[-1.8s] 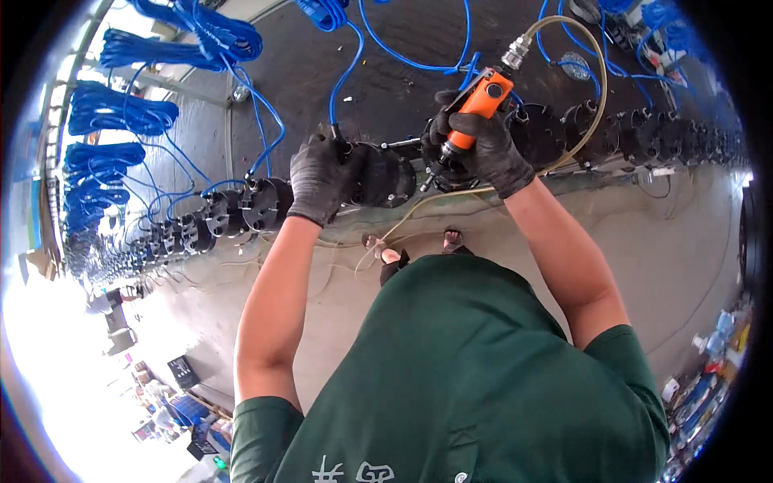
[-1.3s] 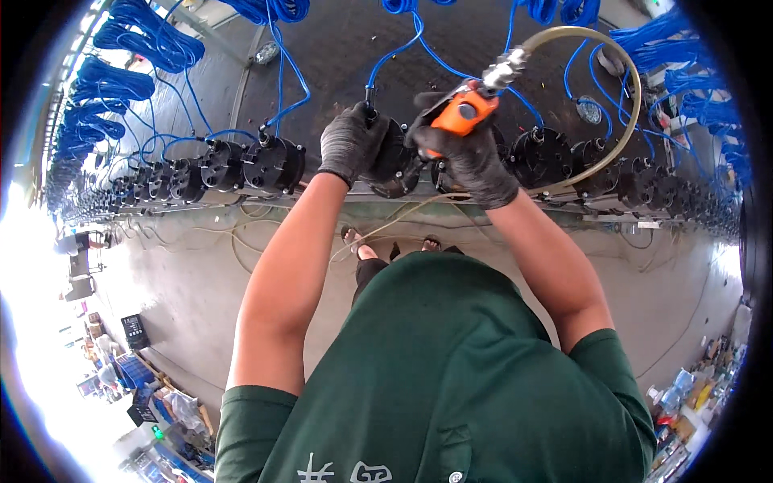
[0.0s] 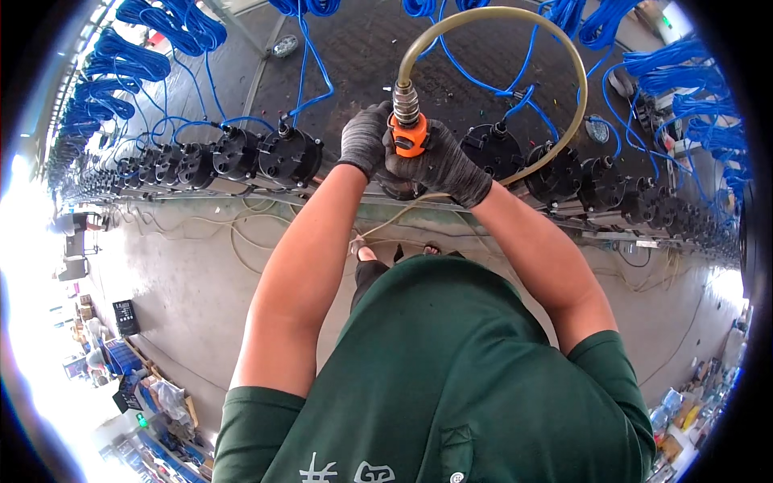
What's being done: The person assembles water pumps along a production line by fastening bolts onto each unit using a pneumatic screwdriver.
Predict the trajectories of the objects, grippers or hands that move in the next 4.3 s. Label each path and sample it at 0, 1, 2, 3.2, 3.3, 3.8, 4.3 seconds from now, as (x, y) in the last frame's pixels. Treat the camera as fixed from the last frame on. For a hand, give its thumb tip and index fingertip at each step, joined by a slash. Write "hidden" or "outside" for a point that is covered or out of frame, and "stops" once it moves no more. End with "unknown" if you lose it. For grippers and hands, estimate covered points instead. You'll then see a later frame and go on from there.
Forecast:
orange pneumatic screwdriver with air hose: (408, 133) (412, 126) (429, 124) (432, 140) (422, 141) (433, 137) (419, 141)
steel water pump with black cap and blue cable: (399, 169) (381, 164) (381, 164) (388, 163) (385, 163) (396, 159) (393, 159)
left hand: (397, 127)/(390, 113) (410, 112)/(402, 90) (442, 137)/(426, 109) (398, 118)/(389, 96) (404, 128)/(396, 102) (410, 135)/(407, 109) (410, 135)/(406, 108)
right hand: (388, 162)/(383, 137) (420, 128)/(392, 123) (425, 134)/(396, 131) (413, 149)/(404, 136) (402, 158)/(402, 143) (408, 152)/(409, 137) (400, 166)/(400, 141)

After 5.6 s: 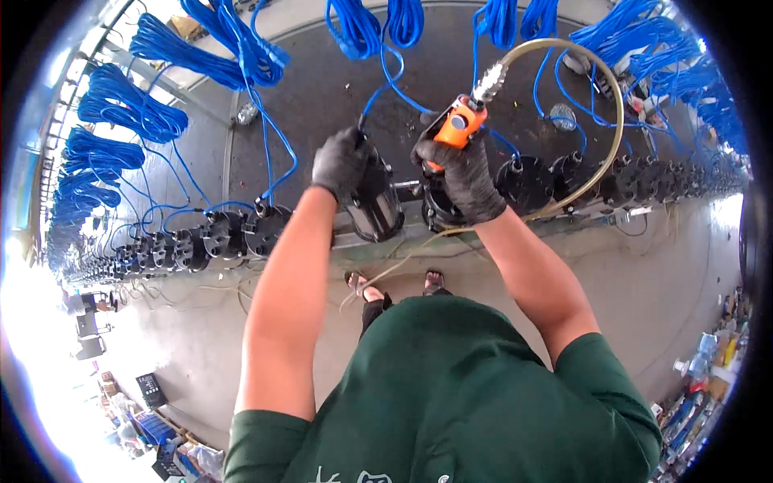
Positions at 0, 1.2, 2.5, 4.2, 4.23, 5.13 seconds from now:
orange pneumatic screwdriver with air hose: (458, 126) (470, 163) (382, 171) (367, 214) (374, 203) (427, 189)
steel water pump with black cap and blue cable: (368, 193) (352, 176) (371, 215) (361, 212) (366, 216) (394, 210)
left hand: (368, 143)/(361, 141) (339, 118)/(340, 120) (375, 187)/(366, 162) (360, 170)/(363, 164) (363, 170)/(367, 164) (401, 228)/(362, 190)
right hand: (425, 149)/(435, 119) (455, 173)/(434, 154) (368, 198)/(365, 172) (353, 218)/(336, 213) (363, 208)/(348, 203) (400, 201)/(401, 189)

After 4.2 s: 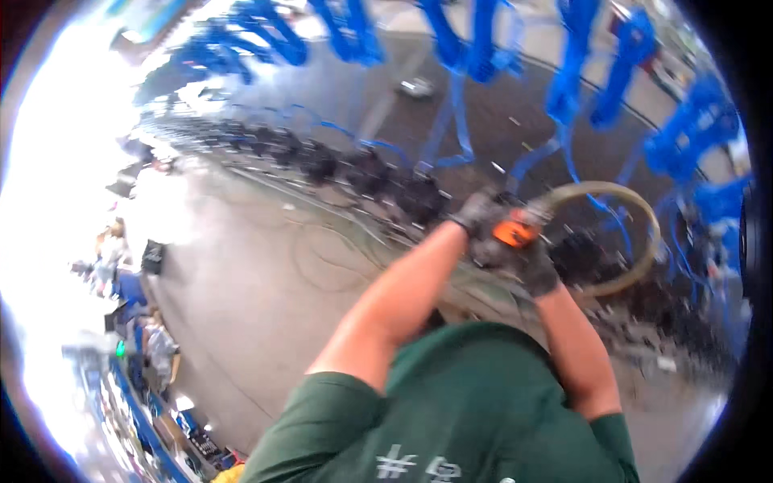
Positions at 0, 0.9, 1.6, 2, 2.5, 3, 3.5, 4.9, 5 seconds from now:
orange pneumatic screwdriver with air hose: (517, 229) (557, 243) (546, 173) (538, 172) (534, 175) (549, 153) (540, 159) (543, 163) (545, 164)
steel water pump with black cap and blue cable: (495, 235) (513, 243) (517, 234) (513, 237) (511, 236) (481, 226) stops
left hand: (513, 198)/(516, 195) (510, 262)/(496, 213) (500, 256)/(500, 214) (498, 259)/(500, 214) (499, 259)/(501, 218) (537, 177)/(541, 128) (535, 175)/(546, 147) (543, 180)/(538, 149) (544, 180)/(540, 150)
right hand: (508, 228)/(495, 217) (530, 240)/(536, 231) (516, 168)/(535, 155) (509, 170)/(528, 160) (503, 176)/(520, 162) (549, 165)/(535, 146) (523, 159)/(524, 151) (538, 160)/(526, 152) (537, 160)/(527, 152)

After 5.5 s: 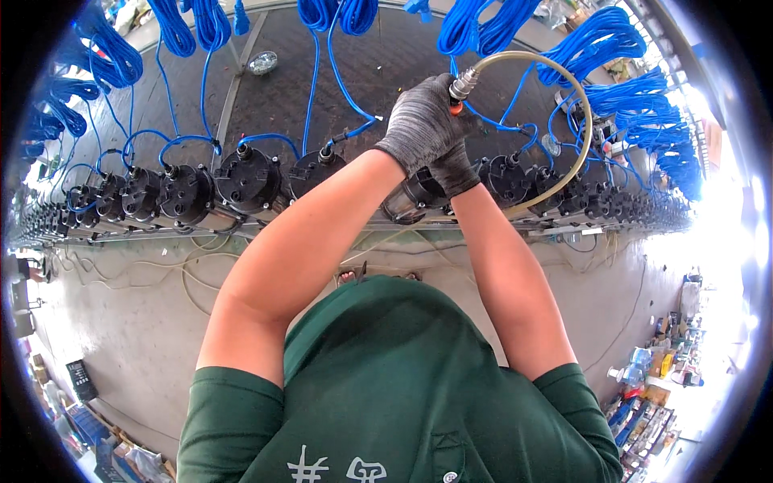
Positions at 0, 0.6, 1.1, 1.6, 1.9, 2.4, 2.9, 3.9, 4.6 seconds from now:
orange pneumatic screwdriver with air hose: (455, 105) (452, 104) (446, 99) (457, 103) (444, 115) (444, 110) (444, 111) (533, 172) (534, 174)
steel water pump with black cap and blue cable: (417, 188) (417, 188) (417, 188) (417, 188) (421, 172) (428, 176) (426, 176) (428, 182) (427, 158)
left hand: (468, 123)/(451, 93) (459, 123)/(460, 95) (456, 122)/(460, 85) (462, 116)/(456, 82) (435, 172)/(401, 140) (438, 178)/(405, 151) (437, 178)/(403, 148) (409, 205)/(400, 167) (448, 130)/(443, 128)
right hand: (438, 104)/(424, 96) (418, 114)/(416, 100) (434, 104)/(419, 96) (448, 100)/(425, 94) (413, 131)/(422, 115) (414, 124)/(422, 108) (411, 125)/(421, 107) (545, 163)/(527, 155) (544, 168)/(523, 149)

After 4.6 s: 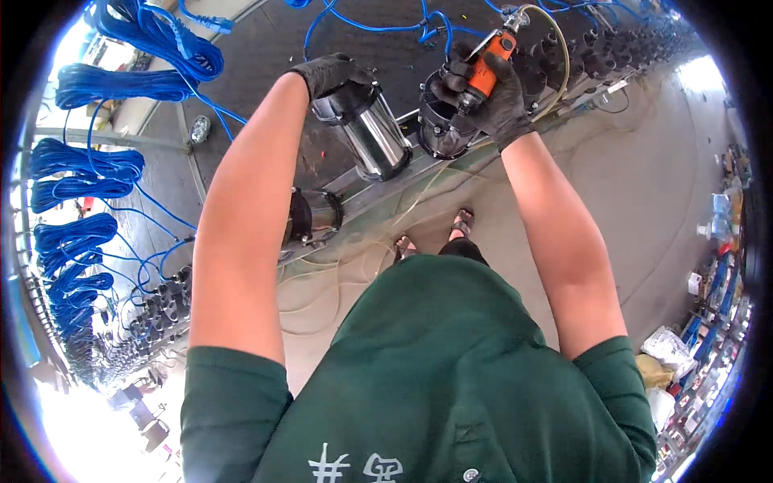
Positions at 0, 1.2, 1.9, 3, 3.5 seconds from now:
orange pneumatic screwdriver with air hose: (486, 72) (483, 70) (493, 73) (541, 61) (526, 63)
steel water pump with black cap and blue cable: (364, 126) (340, 137) (356, 147) (357, 179) (387, 167)
left hand: (371, 80)/(367, 80) (338, 91)/(342, 84) (346, 108)/(346, 103) (353, 152)/(340, 148) (390, 135)/(381, 106)
right hand: (492, 57)/(455, 50) (491, 56)/(457, 53) (489, 66)/(467, 71) (537, 68)/(511, 48) (519, 69)/(501, 58)

